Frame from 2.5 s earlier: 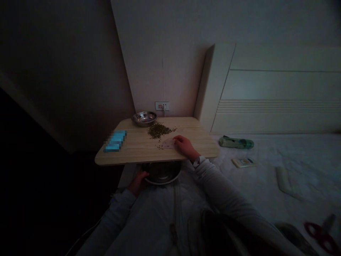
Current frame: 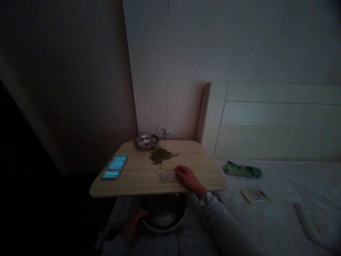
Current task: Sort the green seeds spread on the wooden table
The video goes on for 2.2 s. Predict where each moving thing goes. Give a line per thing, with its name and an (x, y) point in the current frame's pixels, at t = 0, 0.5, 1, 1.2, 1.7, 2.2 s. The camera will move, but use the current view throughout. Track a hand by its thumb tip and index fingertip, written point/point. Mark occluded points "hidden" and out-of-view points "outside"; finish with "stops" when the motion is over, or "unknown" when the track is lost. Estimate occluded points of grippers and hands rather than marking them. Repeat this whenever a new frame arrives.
clear plastic scraper: (169, 176) (169, 176) (168, 180) (167, 184) (170, 172) (165, 181)
right hand: (178, 173)/(174, 172) (177, 173)/(174, 172) (176, 177)/(172, 176) (175, 179)/(171, 179) (178, 171)/(176, 169) (173, 178)/(169, 177)

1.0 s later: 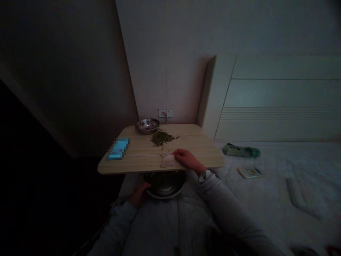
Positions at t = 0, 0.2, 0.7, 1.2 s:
clear plastic scraper: (168, 160) (168, 163) (170, 153) (166, 160)
right hand: (176, 157)/(172, 156) (175, 159)/(171, 158) (179, 151)/(176, 150) (173, 158)/(169, 157)

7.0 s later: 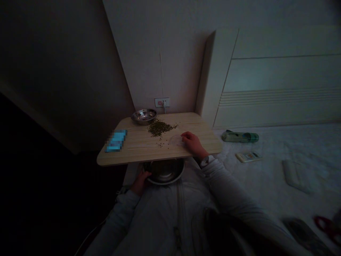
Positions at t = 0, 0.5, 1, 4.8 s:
clear plastic scraper: (175, 142) (175, 142) (174, 143) (167, 142)
right hand: (184, 139)/(181, 137) (183, 139)/(180, 137) (183, 140)/(180, 139) (174, 139)/(171, 139)

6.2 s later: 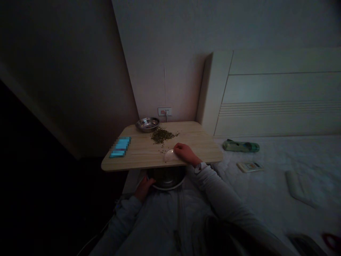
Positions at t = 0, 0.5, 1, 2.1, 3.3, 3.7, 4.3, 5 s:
clear plastic scraper: (170, 155) (171, 160) (172, 148) (171, 147) (171, 149) (170, 150) (170, 151) (168, 158)
right hand: (176, 150)/(175, 152) (175, 153)/(174, 155) (179, 145)/(177, 145) (178, 147)/(174, 144) (179, 147)/(175, 145) (178, 147)/(175, 146) (177, 148)/(174, 147) (176, 157)/(172, 155)

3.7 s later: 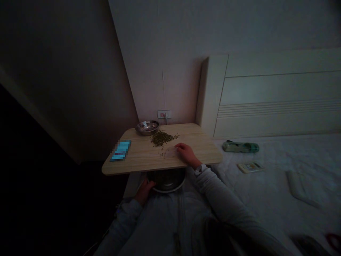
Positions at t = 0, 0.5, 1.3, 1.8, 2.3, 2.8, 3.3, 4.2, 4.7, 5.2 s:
clear plastic scraper: (170, 152) (170, 153) (168, 160) (167, 161) (175, 145) (174, 146) (174, 147) (170, 149) stops
right hand: (178, 149)/(174, 148) (177, 150)/(173, 149) (176, 159)/(171, 157) (175, 159)/(172, 158) (181, 144)/(178, 142) (181, 144)/(178, 143) (181, 144)/(178, 143) (177, 146)/(174, 145) stops

